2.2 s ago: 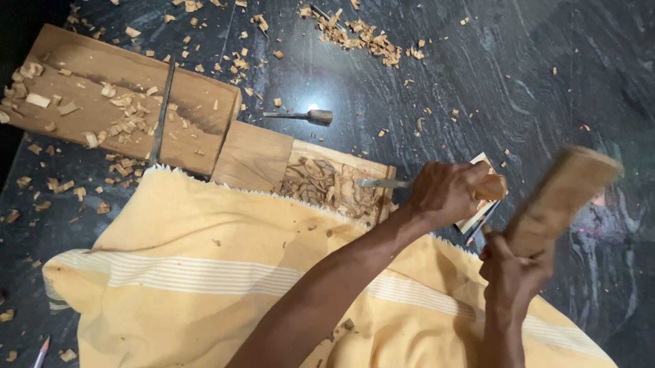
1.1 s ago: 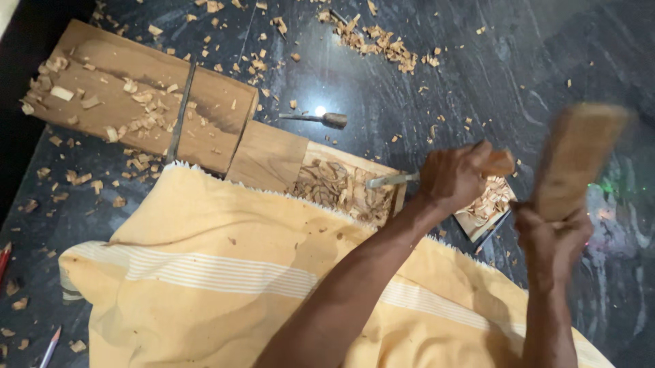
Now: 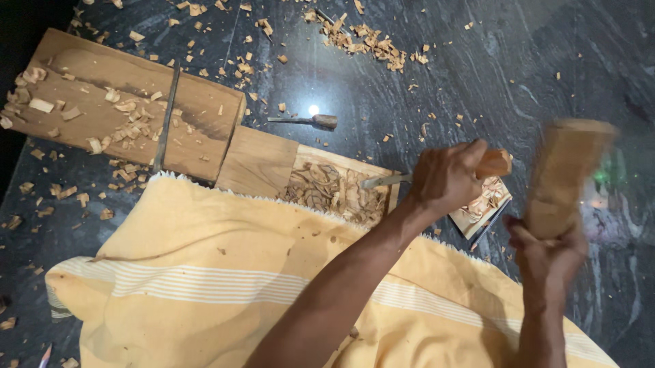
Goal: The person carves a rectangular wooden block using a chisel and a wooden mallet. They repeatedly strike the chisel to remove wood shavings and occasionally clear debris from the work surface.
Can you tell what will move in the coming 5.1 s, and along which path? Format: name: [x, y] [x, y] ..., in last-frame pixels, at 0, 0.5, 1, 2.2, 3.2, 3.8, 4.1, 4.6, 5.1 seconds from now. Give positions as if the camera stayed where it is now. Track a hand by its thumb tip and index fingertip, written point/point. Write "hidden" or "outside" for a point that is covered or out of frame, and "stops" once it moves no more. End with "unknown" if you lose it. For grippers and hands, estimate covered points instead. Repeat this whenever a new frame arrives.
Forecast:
wooden-handled chisel: [440, 173] [432, 163] [430, 156] [438, 184] [435, 181] [443, 186] [437, 180] [437, 178] [430, 183]
wooden block mallet: [562, 186] [558, 142] [532, 131] [594, 223] [576, 188] [591, 204] [591, 207] [564, 168] [544, 193]
left hand: [476, 171]/[479, 154] [466, 151]/[465, 139] [461, 141]/[463, 122] [504, 195]/[483, 173] [480, 180]/[475, 169] [498, 186]/[492, 171] [484, 180]/[479, 163] [474, 176]/[472, 161] [480, 185]/[475, 169]
right hand: [514, 220]/[550, 205] [516, 185]/[541, 172] [519, 172]/[548, 156] [529, 243]/[554, 242] [511, 221]/[536, 217] [523, 228]/[555, 222] [524, 229]/[552, 227] [524, 204]/[544, 196] [518, 226]/[553, 215]

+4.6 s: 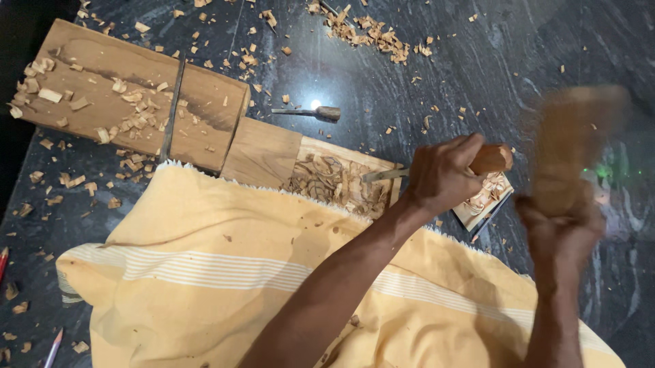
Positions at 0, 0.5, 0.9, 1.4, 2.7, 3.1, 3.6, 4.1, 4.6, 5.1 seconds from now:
wooden-handled chisel: [440, 168] [434, 172] [445, 187] [443, 184] [442, 183] [441, 181] [439, 180] [436, 177] [455, 202] [440, 194]
wooden block mallet: [569, 158] [548, 184] [587, 218] [542, 208] [590, 216] [538, 207] [556, 199] [581, 197] [605, 224] [602, 222]
left hand: [478, 166]/[476, 151] [484, 174]/[479, 159] [488, 199]/[492, 180] [482, 192]/[491, 173] [484, 188]/[490, 172] [479, 188]/[487, 169] [477, 185]/[485, 169] [473, 180]/[474, 166] [498, 220]/[497, 210] [495, 215]/[483, 191]
right hand: [527, 195]/[547, 187] [520, 217]/[555, 206] [524, 240]/[556, 235] [503, 235]/[538, 226] [514, 236]/[547, 234] [493, 233]/[525, 223] [496, 222]/[524, 215] [507, 222]/[538, 222] [535, 240]/[566, 234] [531, 238]/[558, 238]

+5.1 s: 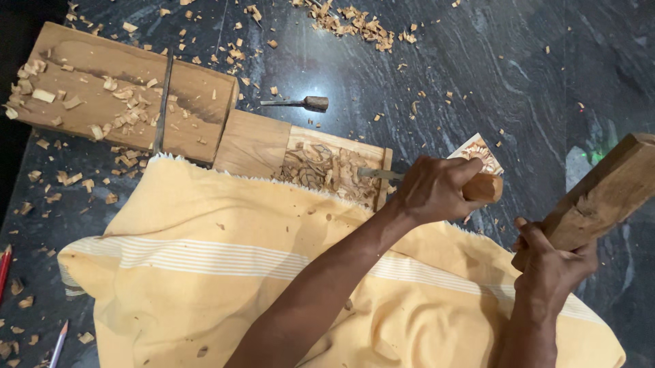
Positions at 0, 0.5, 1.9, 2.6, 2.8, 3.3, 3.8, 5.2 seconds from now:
wooden block mallet: [596, 200] [601, 208] [521, 210] [545, 210] [545, 209] [560, 211] stops
left hand: [488, 199]/[475, 176] [485, 193]/[475, 174] [467, 184]/[472, 173] [465, 182]/[472, 170] [466, 183]/[473, 167] [494, 203]/[488, 178] [485, 191]/[480, 174] [470, 185]/[477, 166]
right hand: [525, 220]/[552, 219] [530, 227]/[559, 225] [473, 237]/[494, 233] [475, 234]/[501, 229] [479, 231]/[507, 227] [491, 233]/[510, 236] stops

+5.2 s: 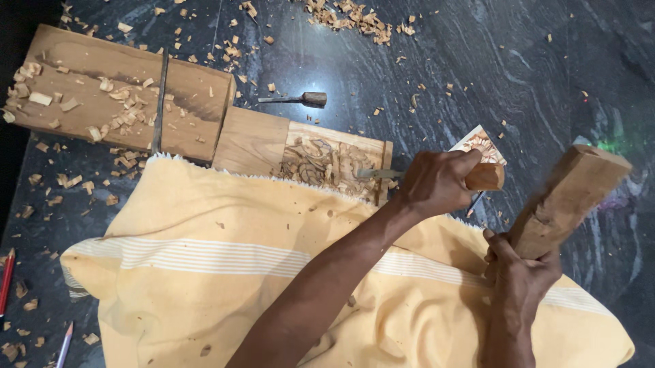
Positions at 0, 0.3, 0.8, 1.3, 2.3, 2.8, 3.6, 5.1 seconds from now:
wooden block mallet: [561, 209] [574, 209] [577, 198] [527, 190] [576, 168] [538, 153] [577, 199] [572, 185]
left hand: [470, 182]/[477, 163] [477, 173]/[477, 160] [477, 179]/[477, 167] [473, 177]/[471, 169] [467, 162]/[469, 153] [478, 163]/[474, 150] [479, 179]/[476, 167] [474, 167]/[476, 153]
right hand: [491, 231]/[514, 232] [498, 229]/[526, 229] [494, 221]/[516, 219] [489, 224]/[514, 214] [508, 208]/[535, 193] [522, 194]/[551, 181] [515, 230]/[549, 212] [514, 222]/[545, 209]

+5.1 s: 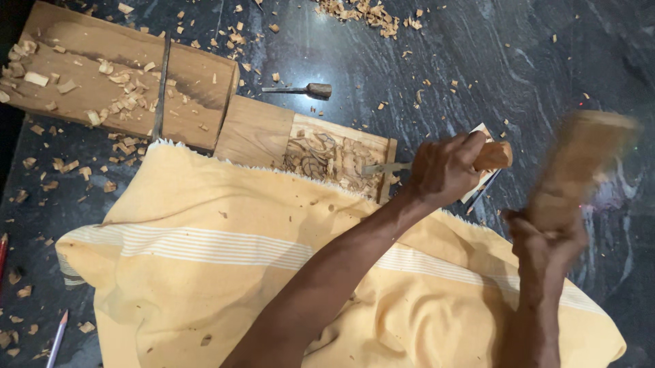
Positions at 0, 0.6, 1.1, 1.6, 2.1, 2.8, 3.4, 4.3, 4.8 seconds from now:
wooden-handled chisel: [440, 162] [443, 154] [433, 129] [454, 153] [441, 148] [441, 155] [439, 161] [425, 169] [432, 181]
wooden block mallet: [573, 179] [563, 139] [568, 94] [593, 141] [615, 152] [602, 175] [566, 172] [536, 201] [555, 200]
left hand: [476, 159]/[479, 144] [473, 147]/[475, 136] [468, 114]/[461, 87] [492, 142]/[487, 126] [473, 139]/[472, 126] [477, 151]/[476, 134] [474, 163]/[478, 147] [462, 180]/[461, 168] [465, 198]/[471, 187]
right hand: [514, 215]/[545, 202] [532, 184]/[554, 170] [541, 152]/[569, 127] [541, 187]/[567, 166] [546, 193]/[567, 188] [537, 210]/[573, 199] [514, 206]/[542, 197] [484, 222]/[512, 219] [492, 223]/[520, 220]

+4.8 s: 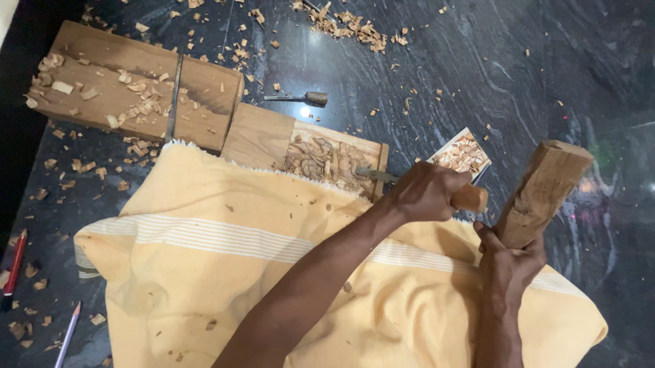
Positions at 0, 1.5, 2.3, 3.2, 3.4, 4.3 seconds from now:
wooden-handled chisel: [423, 185] [420, 179] [421, 155] [427, 149] [427, 158] [354, 47]
wooden block mallet: [537, 200] [522, 203] [504, 191] [520, 190] [529, 187] [488, 193]
left hand: [454, 200]/[459, 189] [452, 198]/[454, 183] [462, 157]/[465, 136] [467, 154]/[466, 139] [458, 162]/[462, 152] [374, 57]/[351, 25]
right hand: [481, 223]/[507, 220] [470, 225]/[498, 217] [466, 214]/[493, 209] [467, 212]/[489, 214] [466, 208]/[486, 208] [447, 210]/[453, 216]

